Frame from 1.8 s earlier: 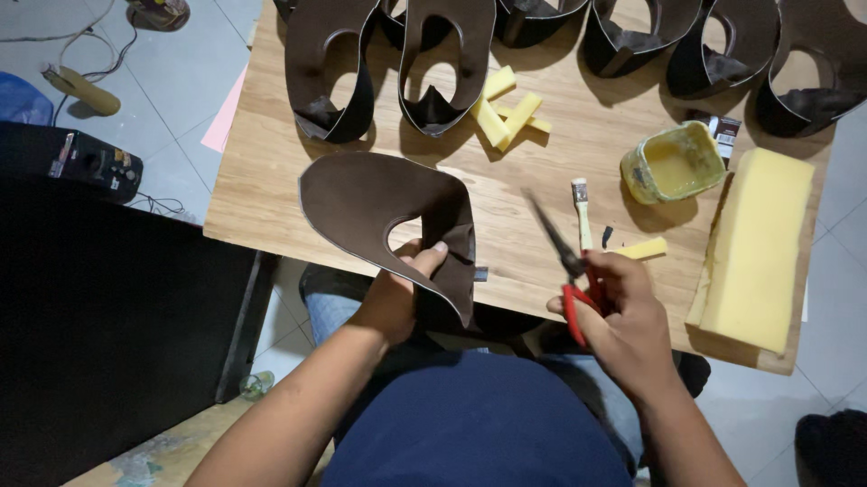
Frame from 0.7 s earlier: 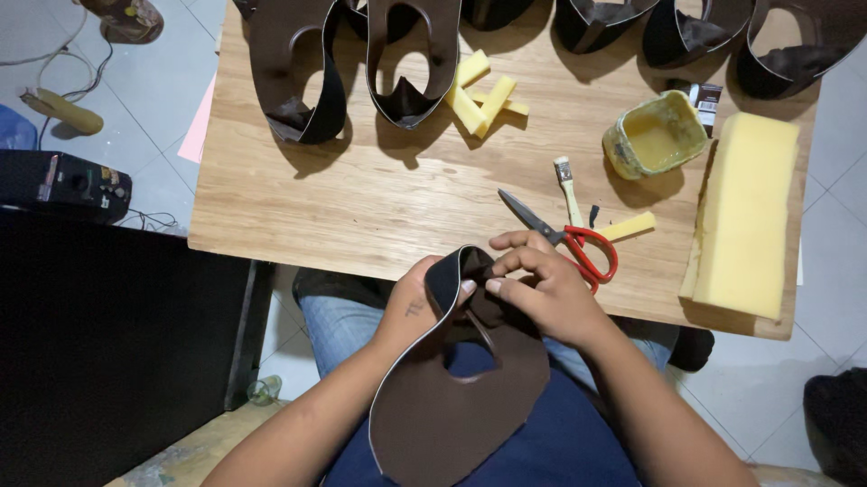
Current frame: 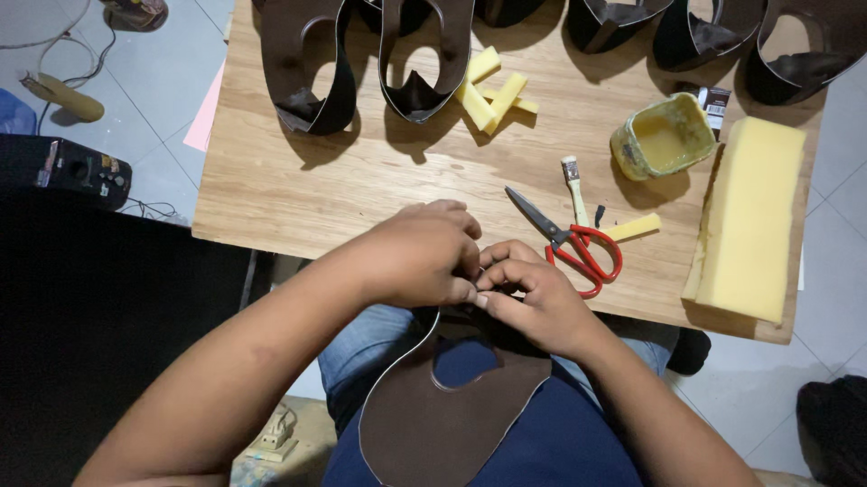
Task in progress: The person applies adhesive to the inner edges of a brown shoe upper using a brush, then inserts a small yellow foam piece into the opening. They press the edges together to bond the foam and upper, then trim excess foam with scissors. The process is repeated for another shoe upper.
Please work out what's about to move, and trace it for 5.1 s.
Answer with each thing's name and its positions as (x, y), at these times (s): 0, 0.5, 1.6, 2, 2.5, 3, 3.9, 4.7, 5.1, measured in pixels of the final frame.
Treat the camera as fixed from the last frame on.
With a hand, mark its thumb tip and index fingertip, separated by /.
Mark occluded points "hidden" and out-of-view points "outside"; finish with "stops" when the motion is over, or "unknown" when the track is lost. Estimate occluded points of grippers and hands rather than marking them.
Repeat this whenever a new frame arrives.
brown leather shoe upper: (454, 386) (456, 374) (353, 277) (341, 296) (348, 280) (347, 273) (347, 273) (435, 363) (438, 370)
red-handled scissors: (566, 241) (566, 241) (556, 238) (573, 251) (543, 335) (536, 338) (543, 337) (565, 241) (565, 241)
left hand: (465, 297)/(470, 276) (448, 213)/(460, 217) (437, 240)/(450, 243) (411, 234)/(429, 221) (432, 246)/(449, 247) (437, 259)/(454, 240) (427, 258)/(441, 244) (446, 283)/(449, 263) (444, 301)/(444, 272)
right hand: (482, 304)/(484, 295) (494, 297)/(499, 294) (564, 275)/(582, 242) (585, 296)/(576, 266) (558, 366)/(549, 343) (554, 348)/(544, 345) (564, 356)/(555, 342) (496, 290)/(498, 287) (467, 311)/(478, 301)

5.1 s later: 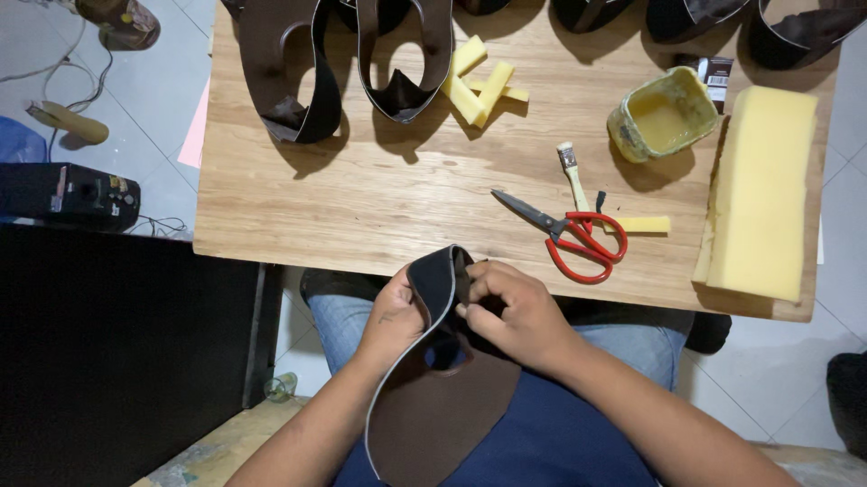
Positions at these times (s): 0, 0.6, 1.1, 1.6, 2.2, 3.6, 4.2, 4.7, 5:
brown leather shoe upper: (442, 372) (439, 379) (436, 374) (418, 362) (433, 323) (408, 331) (439, 364) (434, 357) (431, 350)
left hand: (445, 301)/(444, 272) (449, 303)/(447, 282) (444, 286)/(443, 273) (446, 287)/(453, 268) (459, 287)/(467, 268) (450, 294)/(458, 277) (448, 277)/(442, 266) (441, 267)/(440, 257) (439, 266)/(443, 263)
right hand: (466, 311)/(477, 300) (459, 325)/(469, 316) (474, 289)/(483, 266) (455, 300)/(454, 278) (473, 282)/(503, 280) (482, 264)/(483, 255) (467, 305)/(477, 283) (457, 312)/(456, 293) (457, 301)/(483, 290)

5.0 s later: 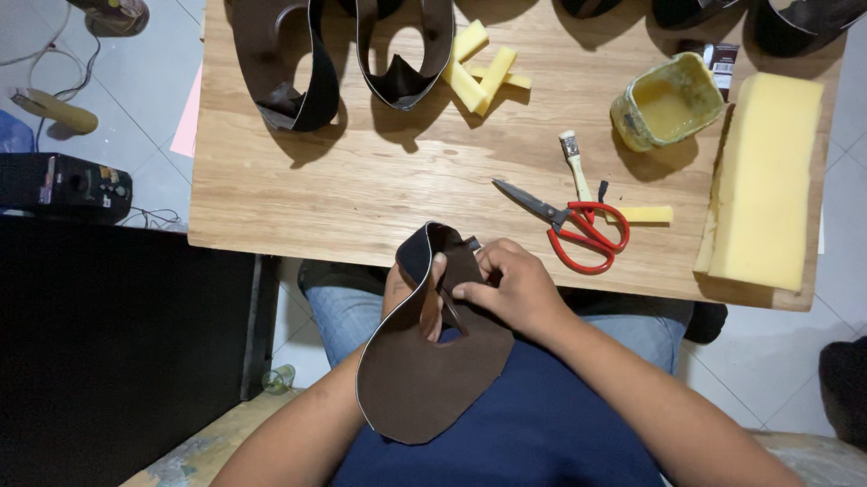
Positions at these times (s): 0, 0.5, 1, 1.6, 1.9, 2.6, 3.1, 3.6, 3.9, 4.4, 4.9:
brown leather shoe upper: (433, 341) (440, 332) (430, 340) (437, 337) (444, 325) (473, 325) (471, 351) (441, 308) (444, 318) (443, 322) (421, 258)
left hand: (441, 256)/(445, 253) (461, 270)/(451, 238) (450, 267)/(453, 247) (455, 254)/(457, 264) (460, 264)/(463, 264) (461, 275)/(462, 259) (466, 276)/(457, 260) (466, 281)/(461, 267) (463, 269)/(457, 274) (475, 305)/(469, 273) (452, 268)/(449, 247)
right hand: (460, 292)/(486, 280) (474, 279)/(505, 280) (469, 284)/(479, 278) (470, 285)/(474, 268) (467, 279)/(470, 265) (480, 269)/(487, 251) (472, 287)/(481, 281) (474, 277)/(492, 269) (470, 283)/(486, 276) (479, 268)/(497, 229) (495, 248)/(491, 232)

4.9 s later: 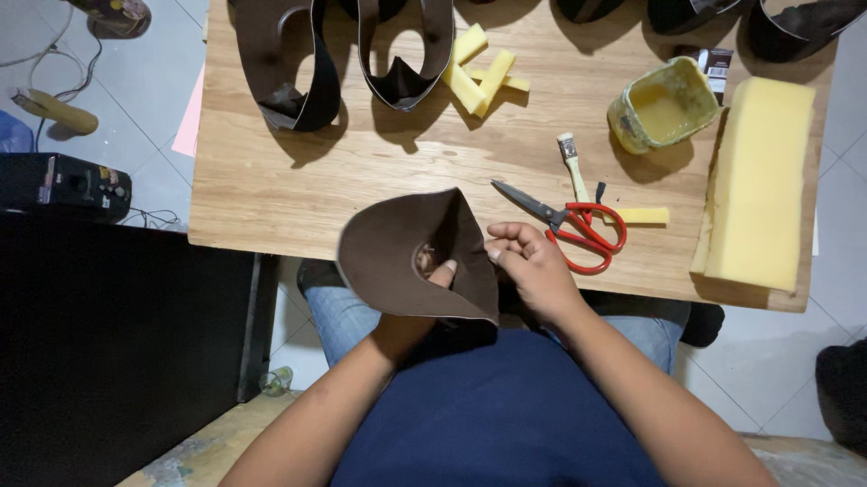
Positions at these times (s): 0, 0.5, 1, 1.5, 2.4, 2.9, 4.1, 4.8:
brown leather shoe upper: (420, 257) (409, 274) (410, 276) (412, 280) (429, 313) (437, 321) (454, 331) (459, 350)
left hand: (451, 267)/(448, 246) (471, 255)/(462, 257) (460, 258)/(458, 265) (457, 255)/(453, 263) (453, 273)/(454, 256) (464, 257)/(468, 256) (455, 262)/(452, 246) (467, 266)/(452, 246)
right hand: (494, 248)/(490, 232) (482, 258)/(481, 234) (475, 256)/(477, 233) (469, 252)/(468, 243) (477, 249)/(478, 246) (470, 258)/(489, 252) (473, 278)/(495, 241) (478, 271)/(486, 246)

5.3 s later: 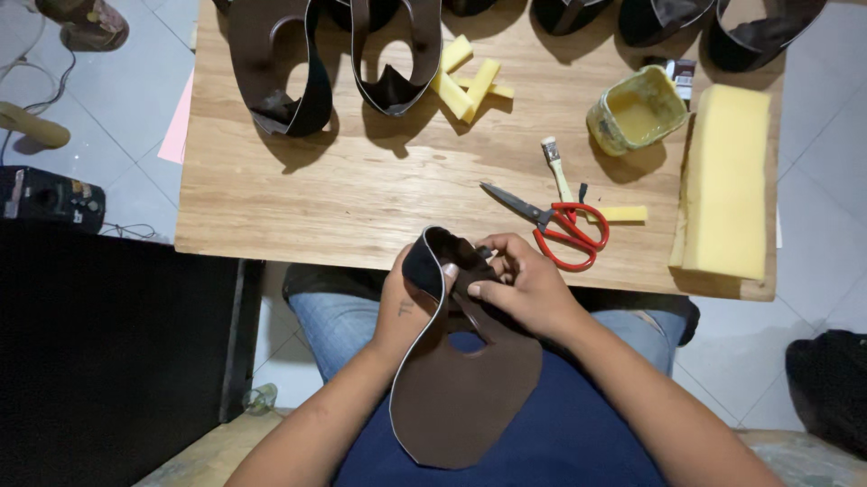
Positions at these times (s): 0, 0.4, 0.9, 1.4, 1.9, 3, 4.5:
brown leather shoe upper: (461, 354) (469, 346) (480, 349) (483, 354) (487, 349) (453, 332) (479, 324)
left hand: (455, 266)/(445, 246) (456, 270)/(452, 242) (466, 275)/(469, 253) (471, 267)/(470, 250) (479, 274)/(472, 241) (477, 269)/(477, 249) (473, 269)/(473, 250)
right hand: (477, 290)/(479, 247) (480, 283)/(489, 270) (495, 290)/(489, 274) (492, 280)/(491, 262) (496, 269)/(500, 258) (510, 264)/(511, 259) (495, 274)/(511, 256)

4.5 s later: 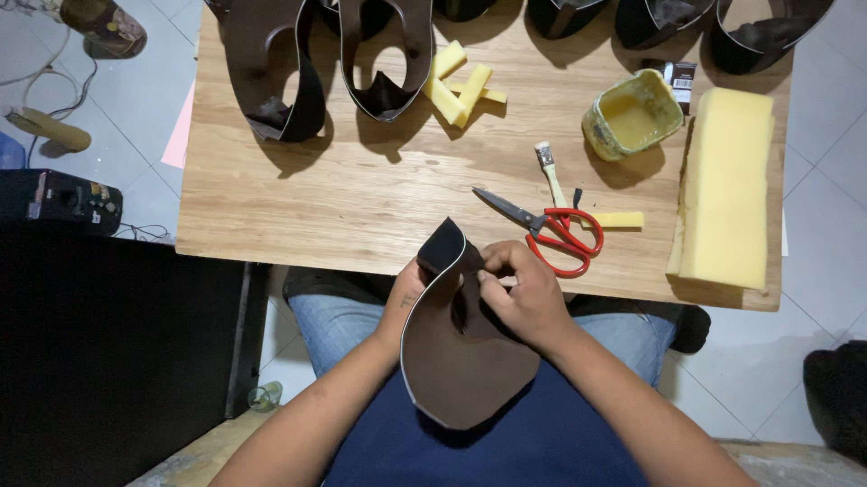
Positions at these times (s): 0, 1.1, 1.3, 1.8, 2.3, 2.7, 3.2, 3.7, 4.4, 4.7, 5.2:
brown leather shoe upper: (463, 331) (423, 279) (498, 244) (554, 210) (515, 167) (543, 177) (524, 159) (503, 231) (476, 231) (452, 241) (465, 231)
left hand: (457, 276)/(460, 256) (453, 264)/(458, 255) (435, 239)/(451, 219) (489, 249)/(479, 210) (463, 221)/(464, 198) (453, 238)/(457, 197) (416, 224)/(453, 222) (443, 267)/(489, 271) (421, 291)/(452, 272) (430, 264)/(449, 253) (444, 268)/(463, 263)
right hand: (480, 281)/(496, 263) (488, 263)/(485, 262) (520, 230)/(517, 228) (509, 226)/(509, 202) (516, 220)/(518, 203) (520, 220)/(525, 198) (550, 299)/(523, 218) (550, 294)/(524, 283) (539, 270)/(503, 259) (516, 260)/(530, 218) (516, 317)/(511, 280)

